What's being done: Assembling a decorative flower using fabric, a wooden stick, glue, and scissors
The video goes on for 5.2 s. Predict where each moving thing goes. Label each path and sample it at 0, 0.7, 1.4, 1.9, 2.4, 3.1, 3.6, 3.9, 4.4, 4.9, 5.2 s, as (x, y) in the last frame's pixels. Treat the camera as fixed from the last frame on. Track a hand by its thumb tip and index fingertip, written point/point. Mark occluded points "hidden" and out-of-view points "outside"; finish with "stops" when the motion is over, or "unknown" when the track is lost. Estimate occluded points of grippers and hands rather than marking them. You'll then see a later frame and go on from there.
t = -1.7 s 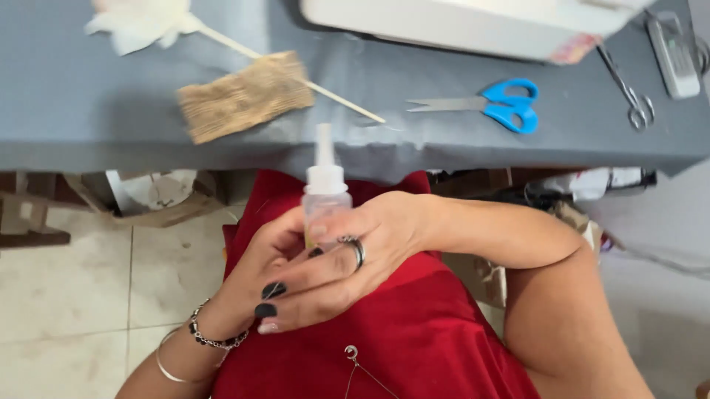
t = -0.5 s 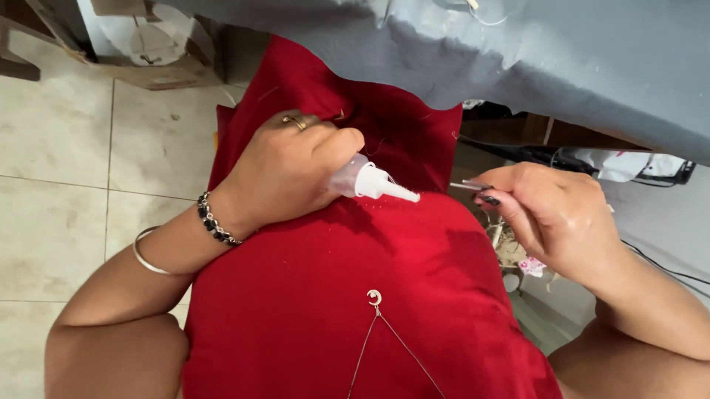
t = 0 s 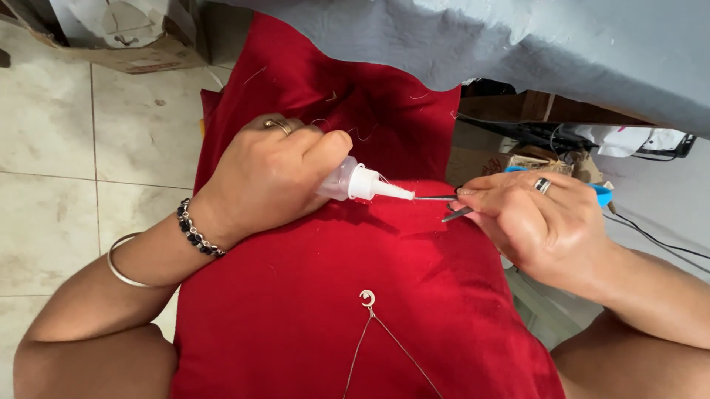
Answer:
clear plastic glue bottle: (327, 177) (327, 180) (331, 181) (330, 180) (323, 156) (325, 127) (246, 146) (395, 186) (278, 152) (362, 154) (527, 144)
blue-handled scissors: (521, 194) (540, 200) (538, 194) (533, 192) (462, 177) (474, 158) (559, 159) (566, 151) outside outside outside
left hand: (332, 155)/(325, 153) (328, 155)/(320, 159) (329, 152)/(324, 161) (333, 152)/(325, 168) (328, 120)/(333, 140) (331, 82)/(328, 121) (273, 175)/(275, 133) (425, 215)/(448, 195) (326, 186)/(332, 153) (363, 194)/(382, 120) (517, 172)/(600, 111)
right hand: (465, 200)/(482, 201) (465, 202)/(483, 204) (454, 198)/(476, 200) (448, 195)/(451, 196) (448, 183)/(458, 181) (450, 164)/(462, 162) (566, 166)/(582, 165) (620, 113)/(624, 133) outside unknown

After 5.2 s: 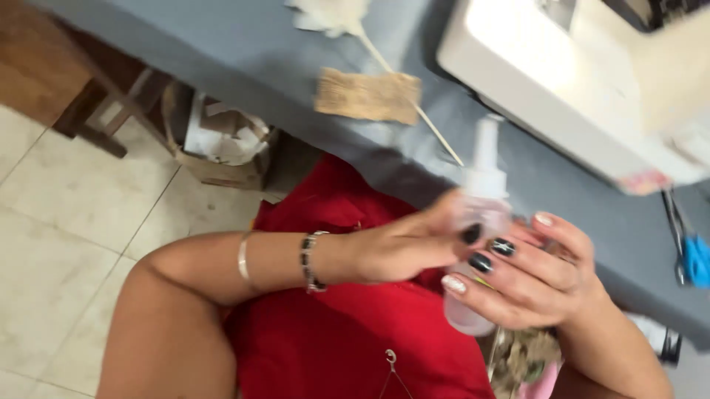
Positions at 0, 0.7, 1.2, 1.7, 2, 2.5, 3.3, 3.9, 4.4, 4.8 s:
clear plastic glue bottle: (479, 238) (374, 29) (401, 43) (455, 57) (570, 60) (383, 49) (397, 30) (404, 9) (394, 11) (400, 42)
burlap strip: (367, 96) (353, 114) (350, 114) (349, 105) (353, 108) (348, 107) (351, 108) (357, 110) (355, 110) (351, 114)
left hand: (469, 243)/(512, 222) (297, 120)/(292, 126) (285, 113)/(291, 124) (280, 113)/(291, 125) (282, 116)/(290, 125) (283, 113)/(297, 123) (282, 110)/(294, 124) (296, 116)/(295, 126) (294, 114)/(292, 125) (289, 112)/(295, 124)
right hand: (471, 273)/(462, 285) (332, 18)/(354, 8) (381, 41)/outside (399, 61)/(428, 15) (580, 92)/(618, 72) (340, 56)/(380, 26) (352, 29)/(376, 14) (346, 9)/outside (338, 11)/(369, 2) (349, 53)/(379, 20)

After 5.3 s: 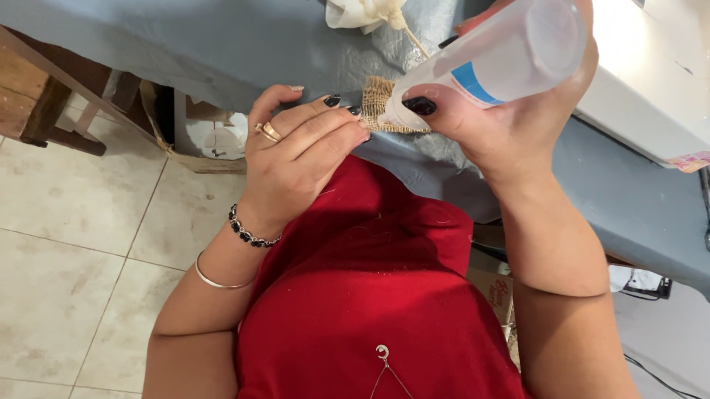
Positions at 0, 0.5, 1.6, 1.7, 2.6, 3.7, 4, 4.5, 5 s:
clear plastic glue bottle: (488, 67) (497, 69) (557, 74) (515, 75) (499, 72) (508, 73) (505, 74) (484, 72) (544, 78)
burlap strip: (390, 111) (395, 107) (412, 107) (394, 106) (390, 105) (393, 103) (396, 104) (384, 104) (413, 105)
right hand: (421, 76)/(495, 26) (437, 68)/(514, 30) (511, 68)/(602, 28) (442, 81)/(504, 35) (423, 80)/(507, 24) (451, 86)/(547, 19) (442, 73)/(516, 32) (418, 82)/(498, 37) (494, 78)/(628, 22)

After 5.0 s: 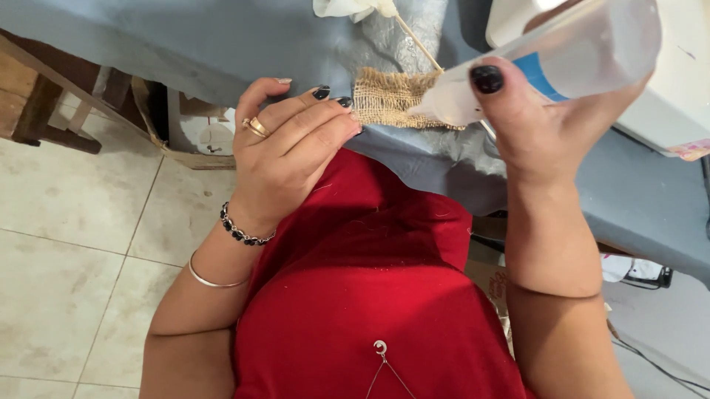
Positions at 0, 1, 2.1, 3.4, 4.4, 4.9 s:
clear plastic glue bottle: (538, 67) (489, 50) (521, 69) (509, 72) (550, 71) (507, 69)
burlap strip: (404, 99) (389, 103) (408, 103) (394, 102) (413, 105) (396, 105)
left hand: (349, 110)/(351, 124) (350, 110)/(348, 121) (369, 131)/(362, 131) (393, 156)/(392, 134) (393, 162)/(395, 135) (391, 155)/(394, 136)
right hand: (486, 67)/(624, 5) (423, 35)/(463, 31) (468, 53)/(518, 61) (448, 64)/(557, 9) (496, 67)/(630, 29) (441, 62)/(524, 33)

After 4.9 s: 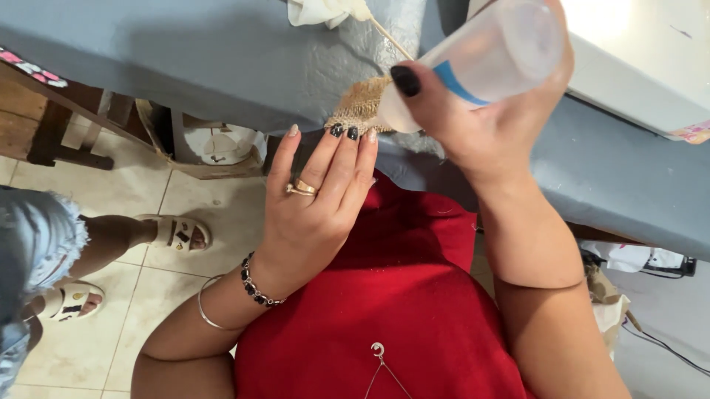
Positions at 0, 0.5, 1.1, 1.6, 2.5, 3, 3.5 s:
clear plastic glue bottle: (472, 64) (555, 63) (560, 62) (527, 76) (508, 28) (490, 22) outside
burlap strip: (368, 107) (392, 104) (393, 99) (364, 94) (346, 93) (344, 94) (352, 92)
left hand: (369, 157)/(370, 138) (368, 162)/(369, 139) (366, 162)/(366, 136) (335, 152)/(325, 128) (414, 174)/(394, 142) (406, 172)/(389, 144) (412, 181)/(391, 150)
right hand: (404, 62)/(486, 27) (512, 57)/(640, 14) (528, 49)/(637, 0) (483, 62)/(550, 36) (469, 2)/outside outside outside

